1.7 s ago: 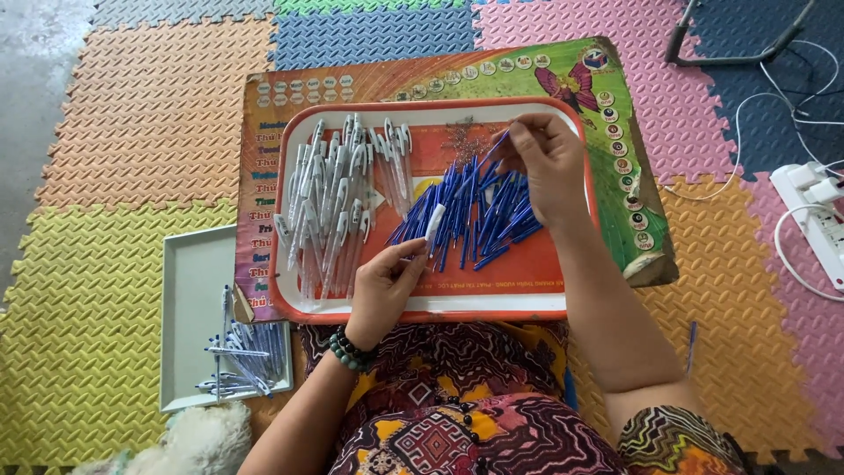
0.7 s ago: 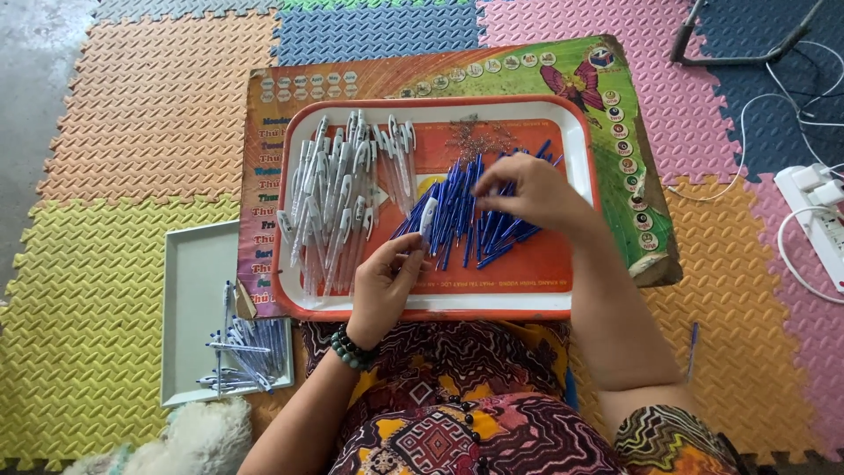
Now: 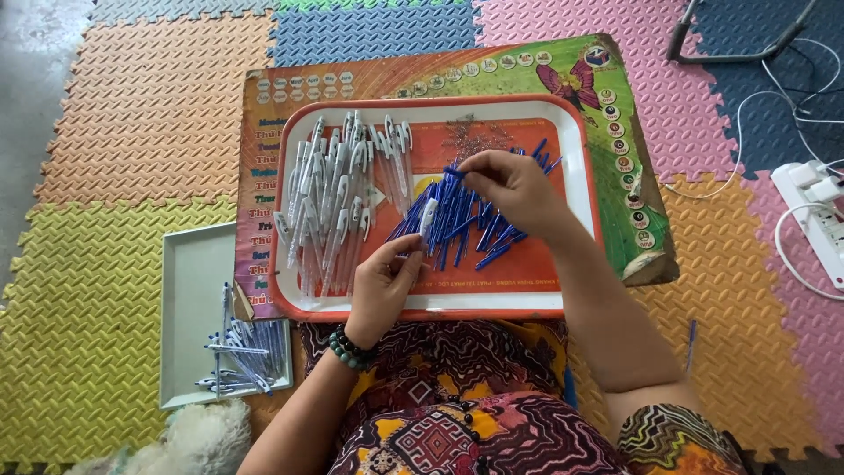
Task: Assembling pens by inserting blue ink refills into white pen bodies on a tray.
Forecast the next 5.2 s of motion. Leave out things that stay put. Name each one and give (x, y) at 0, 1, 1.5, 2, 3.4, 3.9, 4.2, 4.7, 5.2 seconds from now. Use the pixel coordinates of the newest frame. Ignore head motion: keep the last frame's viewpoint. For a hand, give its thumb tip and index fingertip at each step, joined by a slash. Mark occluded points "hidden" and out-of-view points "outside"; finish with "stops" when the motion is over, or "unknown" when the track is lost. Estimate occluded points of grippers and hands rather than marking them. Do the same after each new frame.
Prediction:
white pen body: (426, 227) (430, 232) (431, 230) (428, 227) (170, 267) hidden hidden hidden hidden
blue pen insert: (456, 173) (448, 182) (447, 191) (440, 203) hidden hidden hidden hidden hidden
left hand: (420, 254)/(421, 236) (426, 257)/(426, 240) (418, 255)/(422, 238) (418, 253)/(422, 236) (181, 290)/(176, 282) (230, 253)/(218, 236) (351, 266)/(340, 252) (338, 265)/(327, 249) (336, 251)/(333, 237)
right hand: (465, 182)/(459, 172) (450, 185)/(454, 162) (448, 190)/(451, 174) (446, 194)/(441, 191) (501, 138)/(498, 130) (487, 144)/(489, 143) (480, 155)/(485, 153) (478, 149)/(482, 138) (479, 152)/(480, 137)

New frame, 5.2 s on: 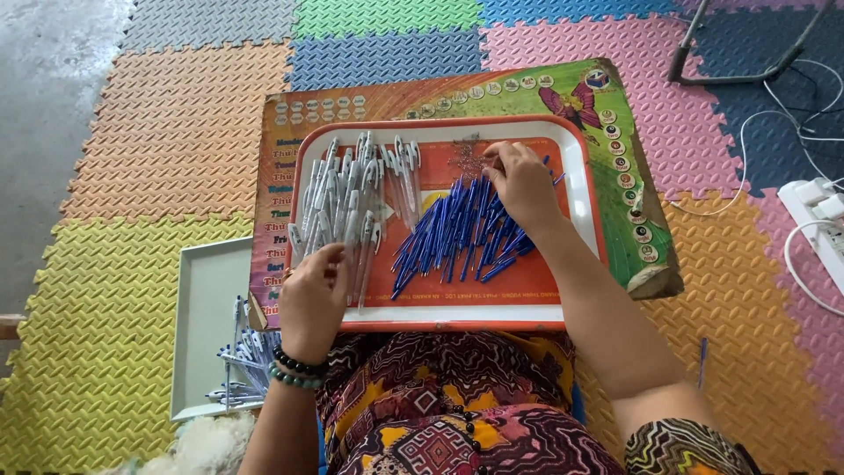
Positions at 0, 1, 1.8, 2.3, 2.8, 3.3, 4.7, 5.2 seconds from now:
white pen body: (351, 237) (410, 241) (413, 210) (418, 210) (409, 207) (412, 208) (429, 244) (396, 237)
left hand: (347, 263)/(344, 250) (415, 266)/(404, 245) (426, 232)/(417, 218) (421, 232)/(413, 219) (423, 229)/(418, 222) (420, 230)/(414, 223) (423, 266)/(423, 243) (391, 257)/(394, 232)
right hand: (485, 169)/(485, 155) (481, 165)/(482, 167) (432, 215)/(426, 209) (433, 224)/(421, 198) (431, 221)/(429, 217) (441, 208)/(442, 210) (437, 217)/(431, 212) (444, 206)/(445, 204)

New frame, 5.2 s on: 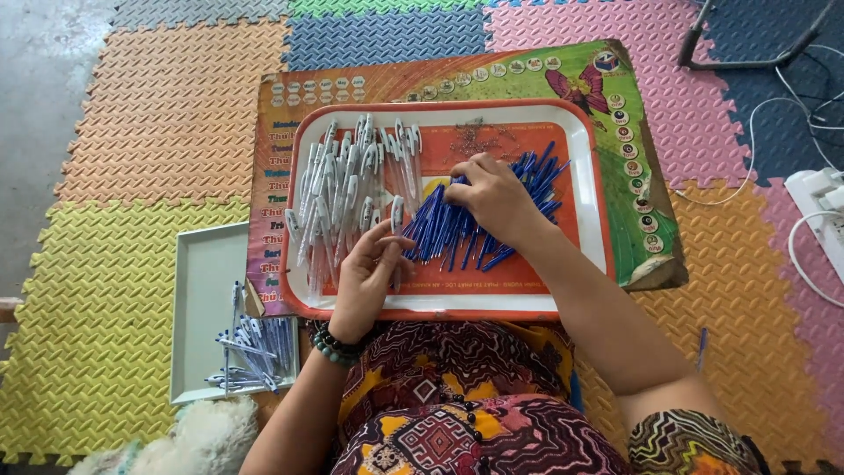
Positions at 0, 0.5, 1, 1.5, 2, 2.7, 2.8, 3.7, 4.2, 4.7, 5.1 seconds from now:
white pen body: (397, 226) (413, 229) (414, 230) (416, 232) (418, 233) (375, 222) (374, 221) (413, 233) (420, 236) stops
blue pen insert: hidden hidden hidden hidden hidden hidden hidden (448, 181) (443, 187) (436, 200) (432, 209)
left hand: (392, 246)/(394, 221) (399, 248)/(409, 229) (401, 250)/(409, 231) (402, 252)/(408, 232) (405, 252)/(411, 233) (374, 245)/(377, 223) (372, 244)/(376, 224) (408, 255)/(410, 230) (412, 258)/(418, 235) stops
right hand: (446, 194)/(447, 192) (478, 162)/(472, 162) (488, 159)/(477, 161) (484, 161)/(479, 161) (471, 172)/(465, 174) (408, 264)/(410, 258) (407, 260)/(398, 260) (451, 191)/(447, 177) (438, 198)/(445, 163) (441, 193)/(444, 181) (438, 199)/(441, 191)

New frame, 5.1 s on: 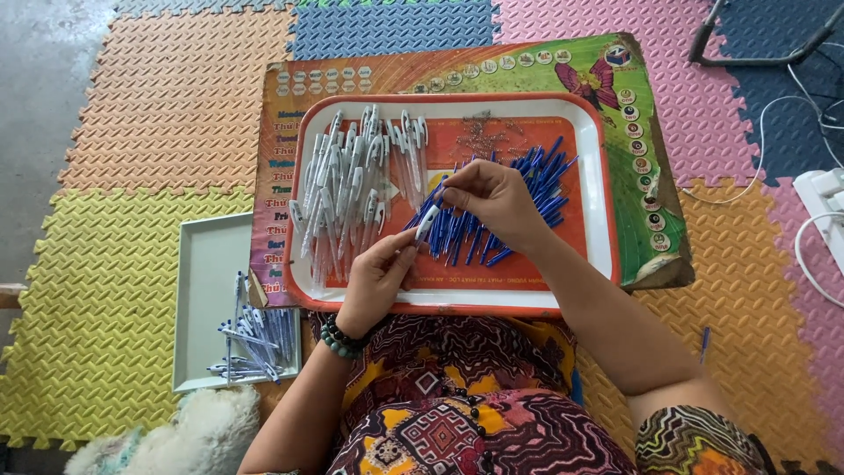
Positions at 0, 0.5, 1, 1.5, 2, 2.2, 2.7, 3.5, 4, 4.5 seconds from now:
white pen body: (425, 228) (424, 229) (425, 229) (241, 210) hidden hidden hidden hidden hidden hidden
white pen body: hidden hidden hidden hidden (369, 219) (369, 219) (371, 227) (426, 219) (409, 210) (402, 209)
left hand: (411, 249)/(421, 228) (411, 250)/(418, 228) (414, 250)/(421, 229) (251, 238)/(236, 213) (213, 271)/(201, 257) (316, 235)/(313, 226) (373, 254)/(363, 242) (422, 244)/(420, 226) (404, 237)/(404, 217) (399, 245)/(398, 220)
right hand: (444, 191)/(447, 183) (438, 200)/(440, 199) (439, 203)/(441, 204) (503, 149)/(502, 146) (506, 158)/(509, 156) (506, 156)/(511, 152) (482, 162)/(485, 155) (444, 190)/(450, 181) (446, 207)/(446, 200) (458, 216)/(467, 204)

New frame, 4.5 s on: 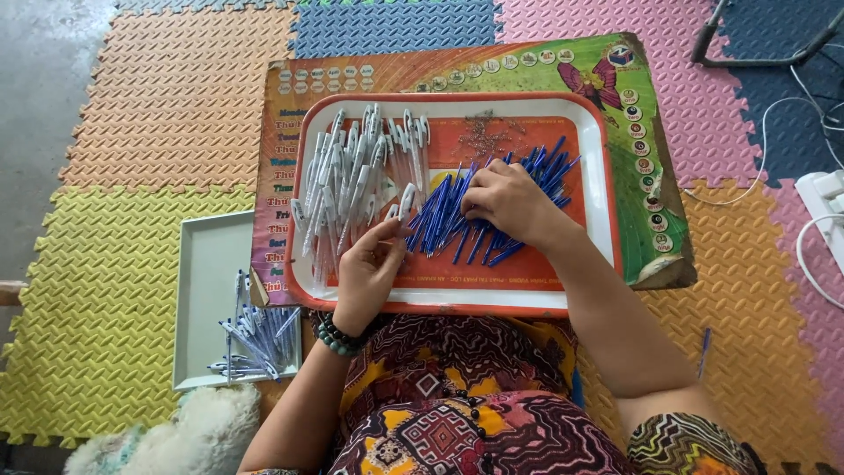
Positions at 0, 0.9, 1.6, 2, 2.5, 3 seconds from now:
white pen body: (404, 208) (418, 219) (424, 224) (424, 221) (397, 205) (412, 216)
left hand: (401, 244)/(399, 220) (408, 247)/(411, 225) (410, 250)/(416, 229) (407, 248)/(414, 225) (387, 238)/(389, 204) (406, 249)/(405, 217)
right hand: (459, 216)/(469, 203) (489, 164)/(493, 156) (477, 172)/(473, 172) (450, 206)/(432, 185) (436, 213)/(434, 221) (449, 190)/(450, 157)

